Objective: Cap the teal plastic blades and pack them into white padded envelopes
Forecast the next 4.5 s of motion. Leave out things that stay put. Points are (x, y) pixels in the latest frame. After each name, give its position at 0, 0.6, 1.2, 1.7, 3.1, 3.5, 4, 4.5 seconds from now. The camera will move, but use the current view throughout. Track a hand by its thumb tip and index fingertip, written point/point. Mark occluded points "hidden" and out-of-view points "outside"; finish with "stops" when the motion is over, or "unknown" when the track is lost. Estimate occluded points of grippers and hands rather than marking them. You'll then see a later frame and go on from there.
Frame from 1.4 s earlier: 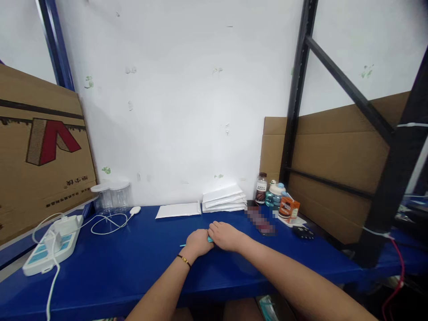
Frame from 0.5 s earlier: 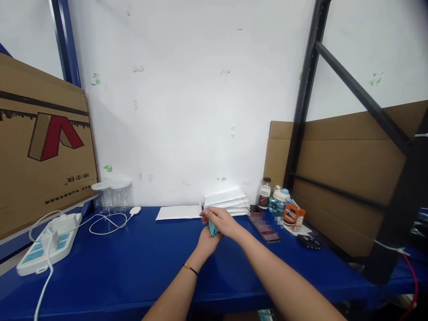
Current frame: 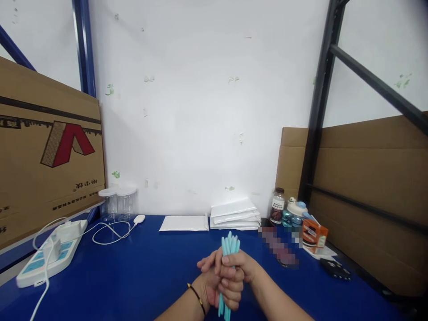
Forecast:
bunch of teal plastic blades: (228, 272) (247, 239) (236, 246) (255, 205) (233, 196) (219, 200) hidden hidden
white padded envelope: (184, 223) (190, 221) (192, 231) (213, 224) hidden (205, 226) (207, 217) (215, 227)
left hand: (237, 277)/(229, 282) (191, 235)/(193, 215) (199, 238)/(206, 222) (214, 235)/(214, 219) unknown
right hand: (227, 259)/(219, 269) (245, 219)/(244, 219) (223, 237)/(226, 238) (259, 186)/(256, 191) (231, 180)/(227, 186) (209, 200)/(210, 197) (210, 214)/(224, 190) (228, 227)/(221, 220)

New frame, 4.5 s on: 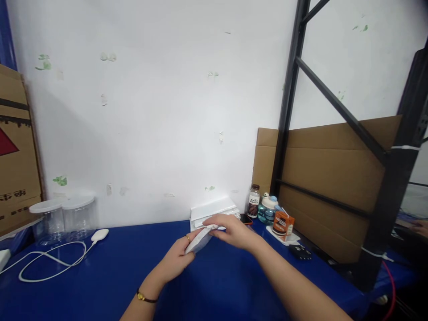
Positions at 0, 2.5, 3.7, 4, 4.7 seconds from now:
white padded envelope: (199, 240) (164, 210) hidden hidden hidden
stack of white padded envelopes: (214, 212) (166, 223) stops
white padded envelope: hidden hidden (180, 243) (171, 244) (151, 238)
left hand: (194, 255)/(205, 231) (144, 219)/(142, 217) (176, 259)/(193, 233) (173, 263)/(189, 238) (152, 260)/(175, 231)
right hand: (212, 235)/(204, 227) (182, 204)/(183, 206) (211, 243)/(211, 244) (217, 233)/(217, 242) (218, 241)/(217, 245)

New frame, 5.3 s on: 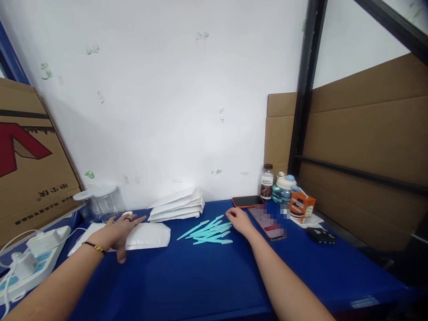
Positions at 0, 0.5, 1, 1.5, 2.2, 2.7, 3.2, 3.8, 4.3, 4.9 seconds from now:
white padded envelope: (124, 236) (131, 246) stops
pile of teal plastic blades: (209, 232) (210, 234) (208, 243) (203, 240) (198, 241) stops
left hand: (120, 257)/(146, 218) (210, 233)/(204, 222) (205, 261)/(206, 229) (198, 235)/(198, 233) (195, 227)/(195, 222) (194, 228)/(193, 229) (203, 239)/(202, 238) (196, 230)/(195, 227) (193, 227)/(192, 226) (199, 240)/(199, 241)
right hand: (228, 214)/(226, 216) (213, 226)/(213, 218) (225, 267)/(209, 224) (217, 225)/(214, 225) (222, 222)/(222, 223) (221, 225)/(225, 227) (220, 237)/(223, 236) (221, 230)/(221, 228) (224, 224)/(226, 225) (209, 240)/(212, 240)

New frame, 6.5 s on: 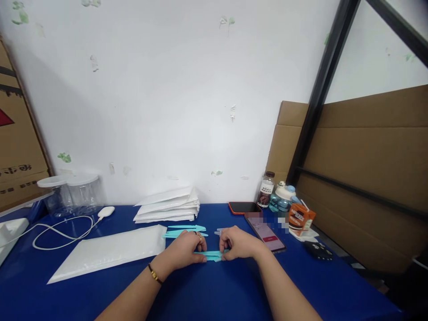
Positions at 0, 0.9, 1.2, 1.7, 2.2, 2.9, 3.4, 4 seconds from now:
teal plastic blade: hidden (202, 271) (202, 271) (202, 271) (205, 257) (198, 241) (199, 245) (198, 245)
clear plastic blade cap: hidden (222, 268) (222, 268) (222, 268) (216, 258) (234, 240) (229, 246) (218, 244)
left hand: (207, 260)/(205, 254) (203, 254)/(201, 251) (200, 241)/(199, 246) (198, 248)/(196, 243) (198, 255)/(200, 259) (197, 241)/(193, 247) stops

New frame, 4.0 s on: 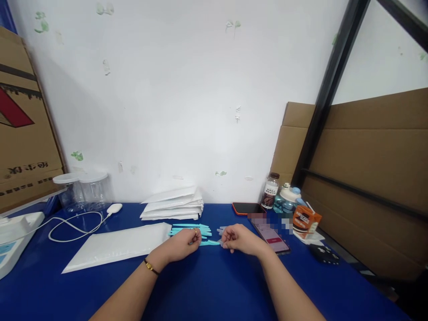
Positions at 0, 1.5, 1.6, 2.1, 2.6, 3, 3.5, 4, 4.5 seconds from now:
teal plastic blade: (202, 243) (203, 258) stops
teal plastic blade: hidden hidden hidden hidden (195, 234) (203, 243) stops
clear plastic blade cap: (221, 243) (221, 259) stops
left hand: (200, 242)/(198, 247) (197, 248)/(196, 248) (199, 248)/(197, 249) (203, 247)/(202, 245) (189, 233)/(189, 233) (196, 243)/(195, 246) (193, 236)/(193, 233) (190, 234)/(188, 235) (196, 234)/(194, 235)
right hand: (224, 247)/(224, 245) (226, 254)/(226, 252) (224, 254)/(225, 252) (221, 252)/(223, 251) (228, 242)/(226, 243) (229, 247)/(229, 247) (229, 235)/(228, 237) (230, 234)/(231, 234) (218, 236)/(220, 236)

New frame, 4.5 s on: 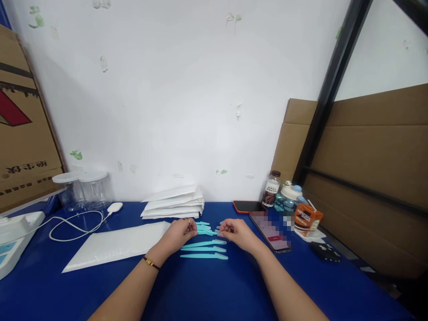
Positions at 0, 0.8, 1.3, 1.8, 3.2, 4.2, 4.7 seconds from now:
teal plastic blade: (201, 232) (205, 242) (205, 242) hidden hidden hidden hidden
teal plastic blade: hidden (194, 233) (199, 231) (203, 241) hidden hidden hidden
left hand: (197, 232)/(195, 233) (190, 233)/(191, 232) (194, 231)/(192, 232) (199, 237)/(197, 237) (198, 232)/(197, 232) (190, 224)/(190, 228) (197, 228)/(196, 233)
right hand: (219, 234)/(222, 234) (226, 236)/(226, 236) (220, 232)/(221, 232) (222, 236)/(220, 235) (224, 232)/(222, 232) (225, 225)/(224, 227) (220, 232)/(217, 233)

